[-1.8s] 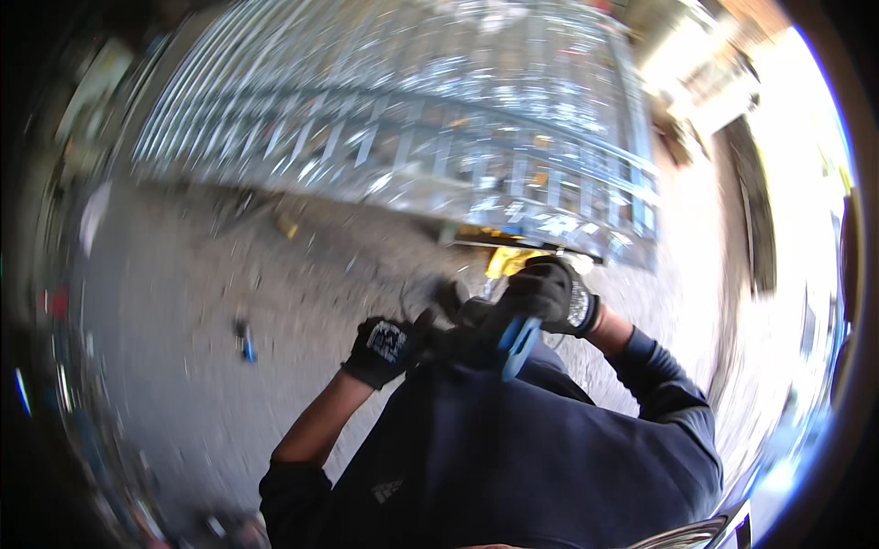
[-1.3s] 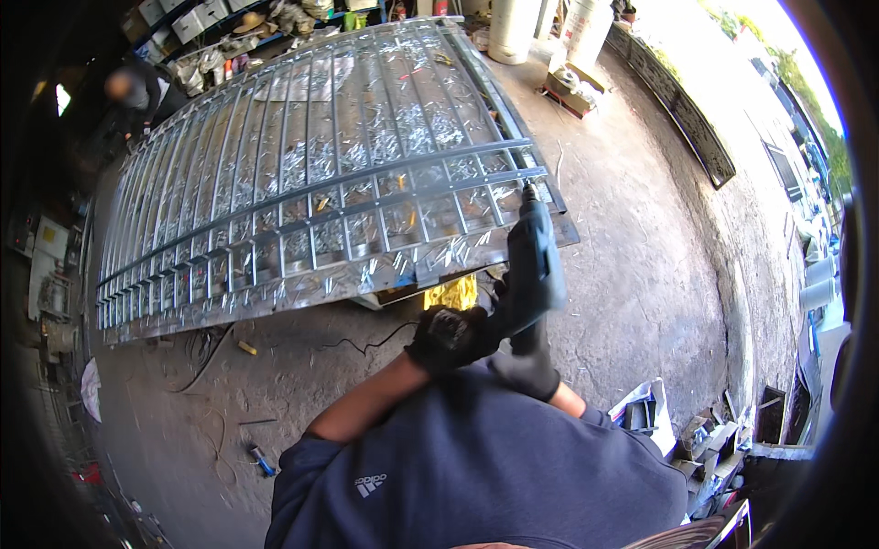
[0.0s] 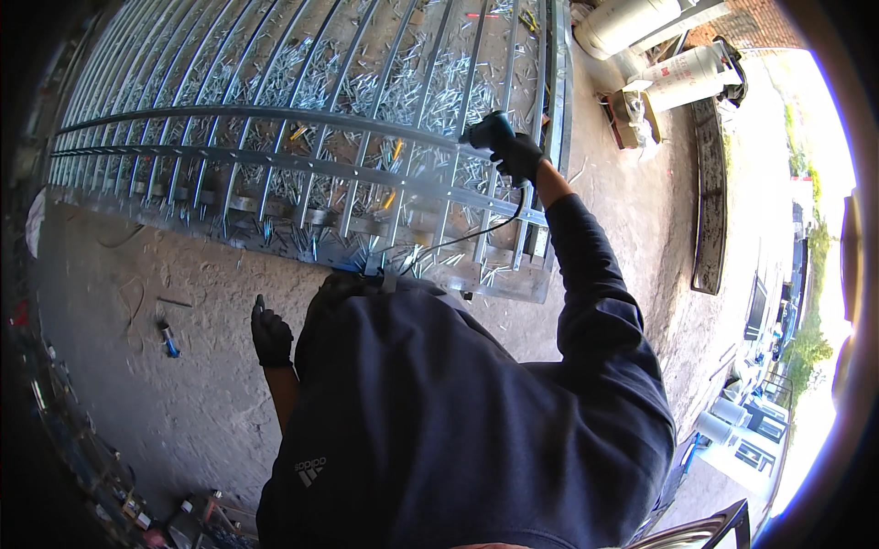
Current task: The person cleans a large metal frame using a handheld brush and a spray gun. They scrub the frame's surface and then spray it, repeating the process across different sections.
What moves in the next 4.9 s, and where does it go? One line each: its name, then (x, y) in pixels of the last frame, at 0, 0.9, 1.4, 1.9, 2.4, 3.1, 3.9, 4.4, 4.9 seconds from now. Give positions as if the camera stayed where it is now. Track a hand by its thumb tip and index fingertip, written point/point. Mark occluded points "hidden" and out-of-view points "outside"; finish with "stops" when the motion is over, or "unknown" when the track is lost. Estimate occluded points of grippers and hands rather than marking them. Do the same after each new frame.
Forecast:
left hand: (256, 309)/(262, 294) (265, 264)/(275, 253) (271, 245)/(282, 242) (475, 111)/(470, 113) (511, 112)/(501, 111) (501, 110)/(497, 111) (491, 104)/(487, 107) stops
right hand: (494, 142)/(493, 149) (491, 149)/(493, 154) (491, 149)/(493, 152) (476, 150)/(477, 148) (465, 143)/(474, 140) (480, 149)/(487, 142) (479, 153)/(483, 142) (477, 154)/(480, 134) (470, 146)/(479, 139)

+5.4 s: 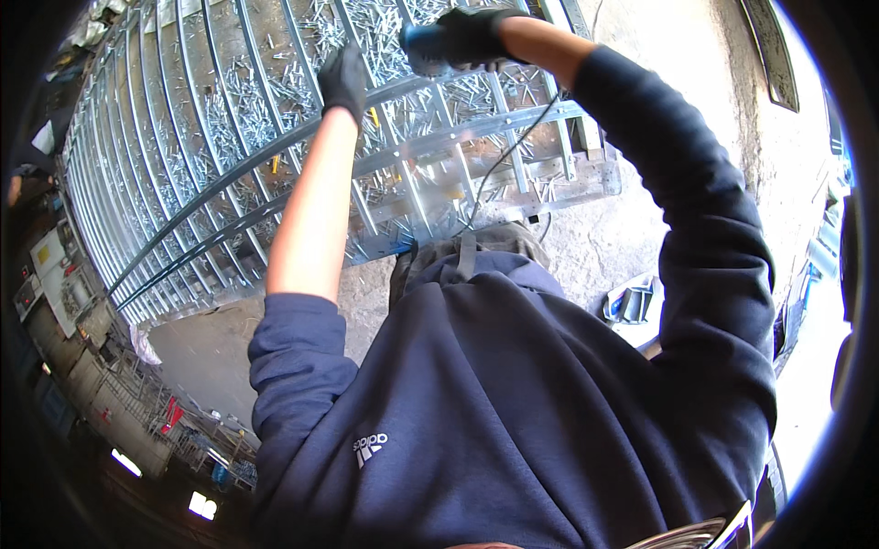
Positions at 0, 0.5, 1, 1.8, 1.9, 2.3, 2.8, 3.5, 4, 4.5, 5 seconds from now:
blue corded electric drill: (430, 47) (552, 176) (548, 206) (567, 221) (566, 223) (539, 221) (444, 201) (242, 256) (176, 262) (160, 302) (156, 232)
left hand: (355, 46)/(365, 53) (397, 98)/(410, 85) (420, 102)/(426, 103) (419, 91)/(407, 89) (413, 96)/(405, 89) (352, 165)/(363, 174) (343, 398)/(342, 400) (308, 390)/(306, 383) (290, 378)/(290, 372) (232, 357)/(235, 352) (216, 345)/(216, 339)
right hand: (425, 56)/(437, 49) (563, 206)/(559, 184) (555, 233)/(559, 200) (572, 248)/(575, 228) (569, 250)/(573, 228) (545, 256)/(548, 226) (444, 231)/(442, 218) (245, 261)/(239, 250) (190, 276)/(193, 273) (168, 316)/(169, 305) (163, 242)/(164, 233)

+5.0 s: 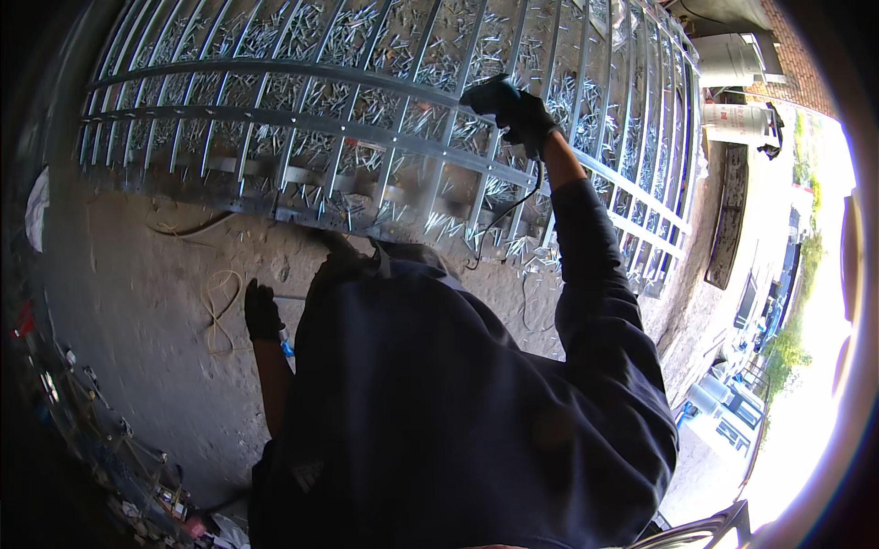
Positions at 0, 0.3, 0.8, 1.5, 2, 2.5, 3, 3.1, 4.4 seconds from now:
blue corded electric drill: (493, 99) (493, 93) (488, 94) (487, 90) (485, 94) (484, 92) (484, 93) (484, 93) (475, 96)
left hand: (259, 288)/(255, 277) (275, 305)/(272, 295) (262, 267)/(270, 266) (505, 61)/(505, 58) (502, 58)/(497, 58) (504, 59)/(500, 62) (502, 60)/(502, 62) (502, 60)/(502, 62) (492, 58)/(490, 60)
right hand: (496, 119)/(499, 112) (499, 99)/(500, 107) (495, 111)/(493, 105) (476, 98)/(483, 94) (469, 89)/(470, 97) (472, 92)/(477, 93) (476, 95)/(481, 92) (476, 95)/(481, 91) (467, 105)/(466, 90)

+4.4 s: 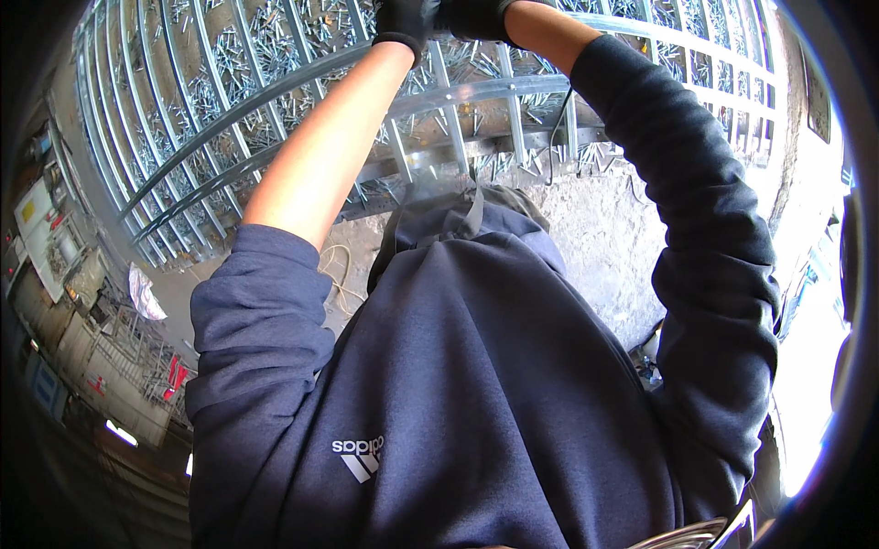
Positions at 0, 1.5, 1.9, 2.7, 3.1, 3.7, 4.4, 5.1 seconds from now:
blue corded electric drill: (442, 16) (432, 11) (419, 3) (545, 34) (573, 152) (550, 174) (468, 205) (221, 297)
left hand: outside outside outside (374, 8)/(379, 9) (412, 29)/(408, 25) (421, 41)/(419, 36) (310, 269)/(317, 272) (356, 337)/(361, 338)
right hand: (440, 31)/(433, 8) (419, 12)/(415, 6) (411, 16)/(406, 9) (558, 60)/(552, 13) (578, 181)/(582, 161) (557, 198)/(562, 174) (480, 236)/(484, 201) (242, 311)/(235, 303)

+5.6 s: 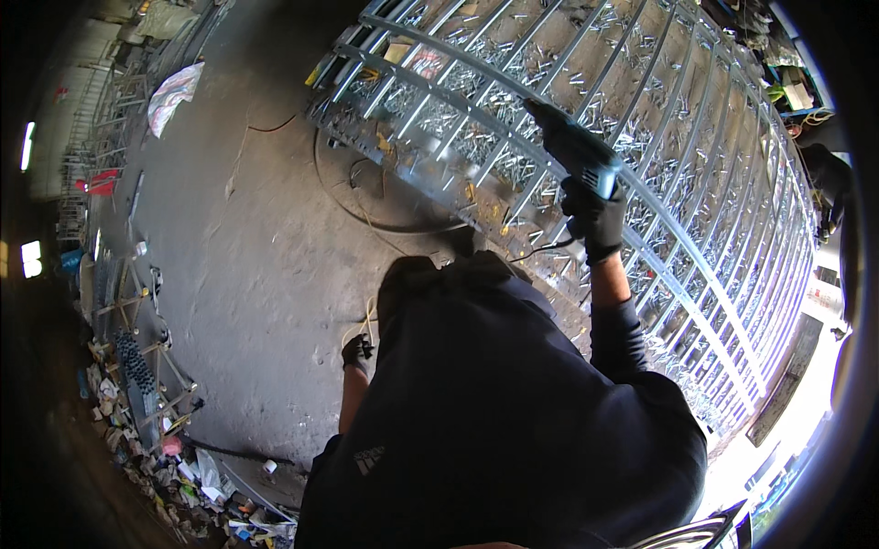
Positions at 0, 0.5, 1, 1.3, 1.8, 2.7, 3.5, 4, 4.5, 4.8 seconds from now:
blue corded electric drill: (578, 148) (486, 42) (474, 38) (474, 40) (460, 35) (461, 40) (458, 28) stops
left hand: (361, 333)/(365, 333) (317, 226)/(325, 226) (306, 139)/(311, 144) (310, 113)/(317, 119) (438, 17)/(445, 22) (470, 21)/(469, 31) (465, 14)/(463, 23) (464, 12)/(464, 24) (464, 19)/(464, 25) (465, 21)/(465, 25)
right hand: (574, 183)/(578, 175) (491, 57)/(496, 53) (475, 45)/(480, 45) (476, 48)/(479, 49) (451, 37)/(451, 34) (450, 40)/(460, 43) (449, 36)/(459, 39) stops

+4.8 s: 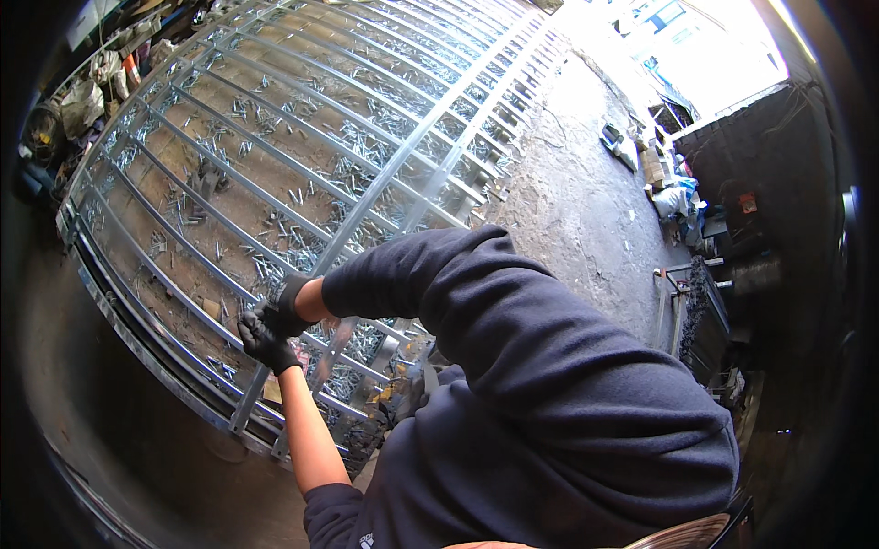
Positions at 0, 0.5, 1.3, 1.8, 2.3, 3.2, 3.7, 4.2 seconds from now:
blue corded electric drill: (268, 317) (281, 311) (425, 295) (516, 339) (562, 333) (606, 288) (509, 252) (485, 240)
yellow air hose: hidden hidden hidden hidden (557, 352) (557, 352) (557, 352) (539, 347)
left hand: (252, 314)/(257, 314) (260, 310)/(266, 312) (283, 329)/(290, 333) (283, 322)/(274, 322) (275, 303)/(269, 315) (581, 258)/(567, 261) (496, 258)/(486, 255) (467, 245)/(459, 246)
right hand: (280, 331)/(280, 321) (290, 318)/(289, 309) (450, 312)/(440, 286) (527, 361)/(530, 355) (565, 348)/(570, 338) (577, 331)/(566, 331) (543, 375)/(537, 377) (524, 347)/(522, 354)

